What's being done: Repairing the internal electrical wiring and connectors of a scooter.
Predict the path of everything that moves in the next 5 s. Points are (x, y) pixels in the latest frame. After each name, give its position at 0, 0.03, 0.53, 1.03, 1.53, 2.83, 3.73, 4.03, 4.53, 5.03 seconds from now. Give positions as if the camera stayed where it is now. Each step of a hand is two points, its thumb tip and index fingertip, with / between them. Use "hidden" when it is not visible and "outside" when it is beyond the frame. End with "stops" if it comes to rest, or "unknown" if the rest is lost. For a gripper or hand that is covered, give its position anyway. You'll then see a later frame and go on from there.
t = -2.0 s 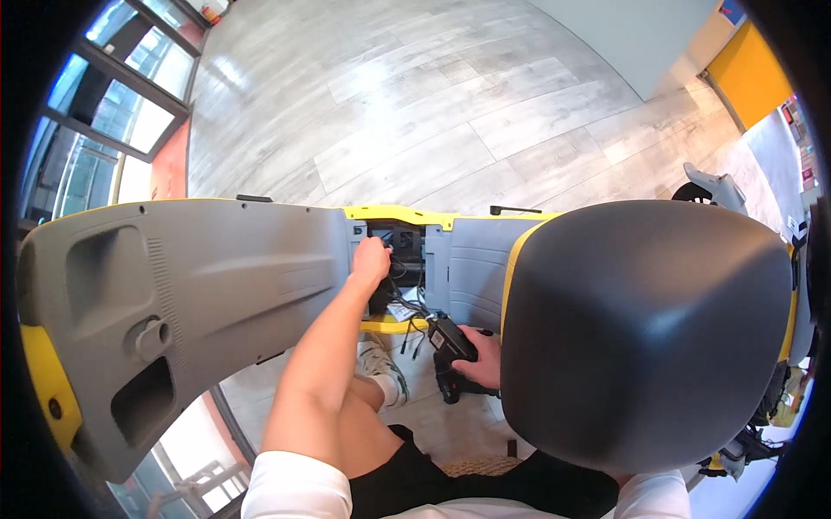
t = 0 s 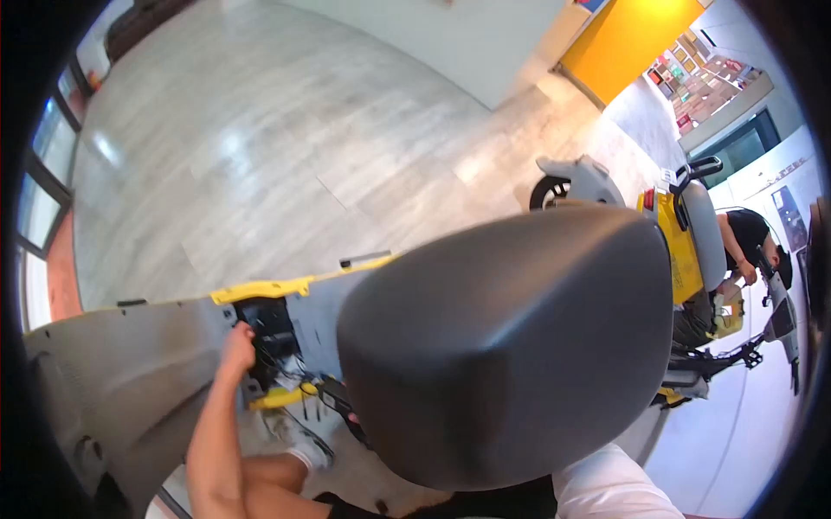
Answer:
black wiring bundle with connectors: (261, 353) (262, 354) (258, 346) (262, 337) (270, 338) stops
left hand: (249, 334)/(249, 332) (248, 334)/(248, 331) (241, 331)/(242, 326) (247, 325)/(250, 314) (260, 321)/(268, 326) (256, 315)/(272, 322) (257, 315)/(268, 321) (250, 314)/(265, 322) (257, 319)/(266, 323) (257, 318)/(267, 320)

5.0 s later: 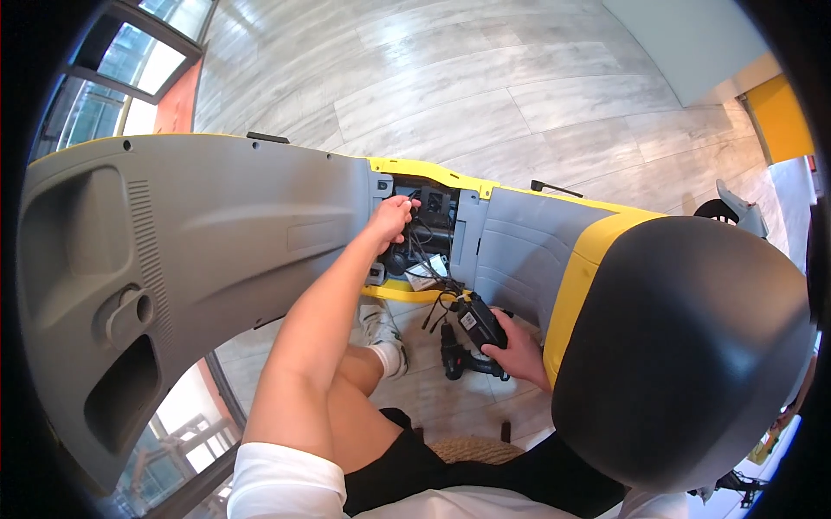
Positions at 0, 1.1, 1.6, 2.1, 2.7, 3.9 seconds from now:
left hand: (409, 202)/(418, 208) (393, 213)/(403, 201) (402, 220)/(409, 204) (405, 215)/(404, 203) (391, 206)/(389, 198) (392, 230)/(408, 210)

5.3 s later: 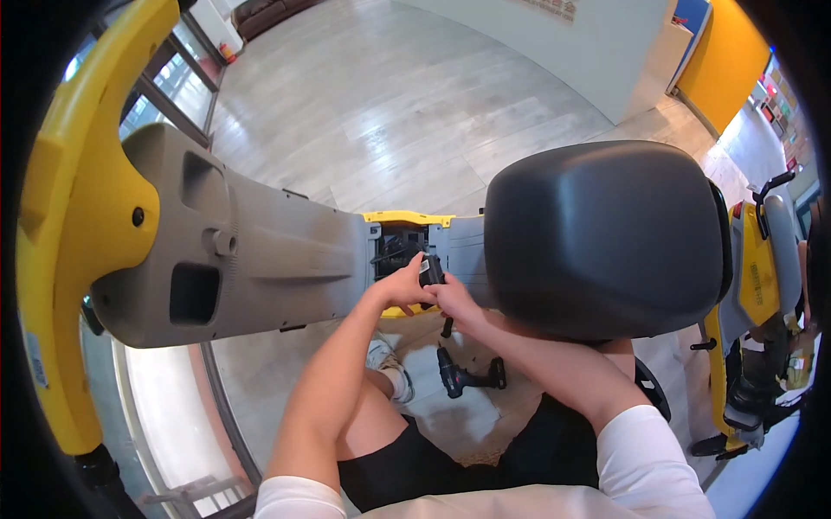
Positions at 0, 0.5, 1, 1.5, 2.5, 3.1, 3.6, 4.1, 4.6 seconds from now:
black electronic module with white label: (431, 271) (398, 288) (406, 295) (429, 304) (433, 254) (388, 315) (378, 293) (406, 268) (434, 248)
black wiring bundle with connectors: (397, 250) (397, 250) (397, 250) (397, 250) (395, 245) (379, 253) (382, 240) (402, 249) (398, 242)
left hand: (437, 302)/(419, 256) (415, 301)/(402, 281) (419, 316)/(405, 293) (452, 331)/(448, 309) (384, 259)/(383, 242) (380, 285)/(384, 279) (378, 248)/(383, 245) (398, 247)/(397, 247) (386, 246)/(386, 243)
right hand: (424, 285)/(428, 282) (402, 329)/(415, 336) (439, 399)/(438, 395) (431, 329)/(427, 313) (440, 268)/(441, 245) (396, 321)/(389, 294) (387, 303)/(396, 277) (414, 271)/(427, 247) (447, 250)/(446, 223)

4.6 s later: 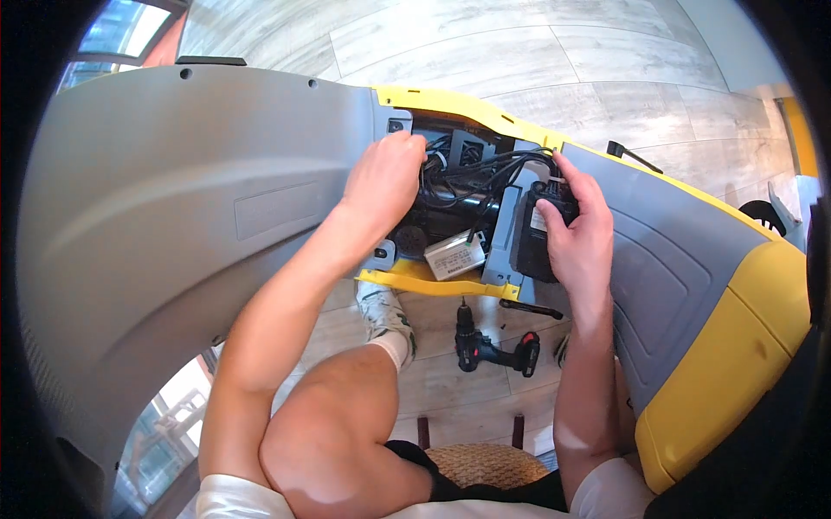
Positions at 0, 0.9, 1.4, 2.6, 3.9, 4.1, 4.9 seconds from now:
black electronic module with white label: (543, 234) (500, 235) (507, 236) (473, 236) stops
black wiring bundle with connectors: (454, 178) (443, 178) (447, 185) (429, 195) (418, 189) (417, 187) (422, 183)
left hand: (419, 157)/(419, 150) (441, 175)/(430, 187) (428, 179)/(417, 208) (434, 176)/(420, 197) (387, 185)/(403, 182) (387, 184)/(402, 185) (403, 174)/(411, 172)
right hand: (543, 207)/(559, 155) (492, 220)/(497, 189) (498, 211)/(504, 178) (441, 183)/(449, 177) (465, 159)/(449, 161) (452, 158)/(438, 154) (441, 158)/(428, 149)

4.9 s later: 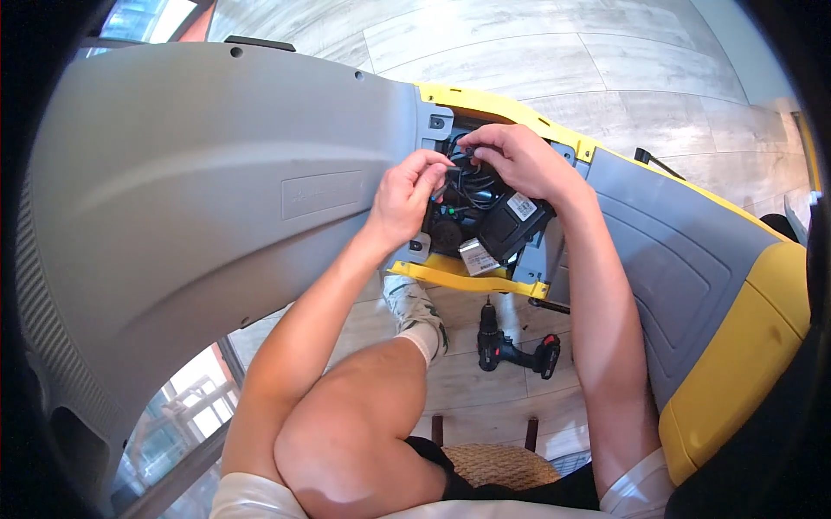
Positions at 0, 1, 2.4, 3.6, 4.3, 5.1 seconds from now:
left hand: (441, 169)/(448, 168) (425, 155)/(440, 162) (443, 167)/(448, 158) (443, 172)/(444, 163) (444, 165)/(440, 168) (443, 175)/(446, 160)

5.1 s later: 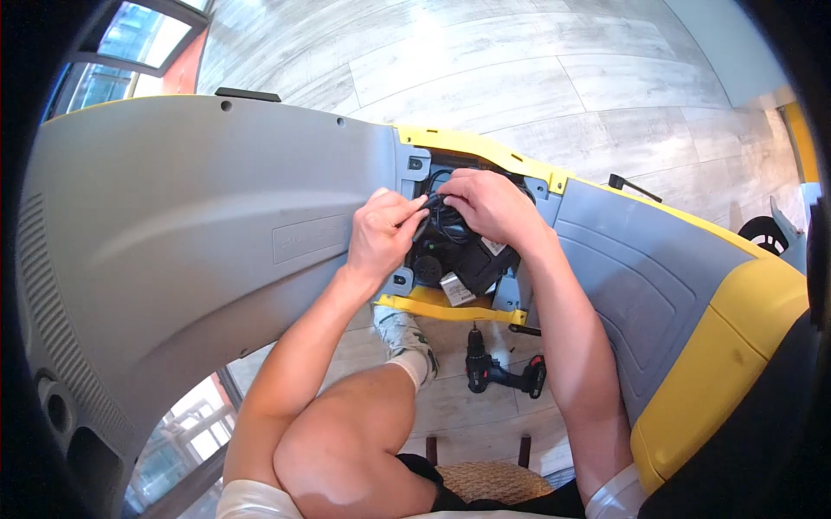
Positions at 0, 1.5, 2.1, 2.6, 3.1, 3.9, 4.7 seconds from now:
left hand: (422, 212)/(425, 199) (417, 200)/(419, 198) (417, 202)/(416, 206) (419, 202)/(414, 211) (421, 201)/(414, 210) (420, 204)/(421, 193) (421, 207)/(422, 196)

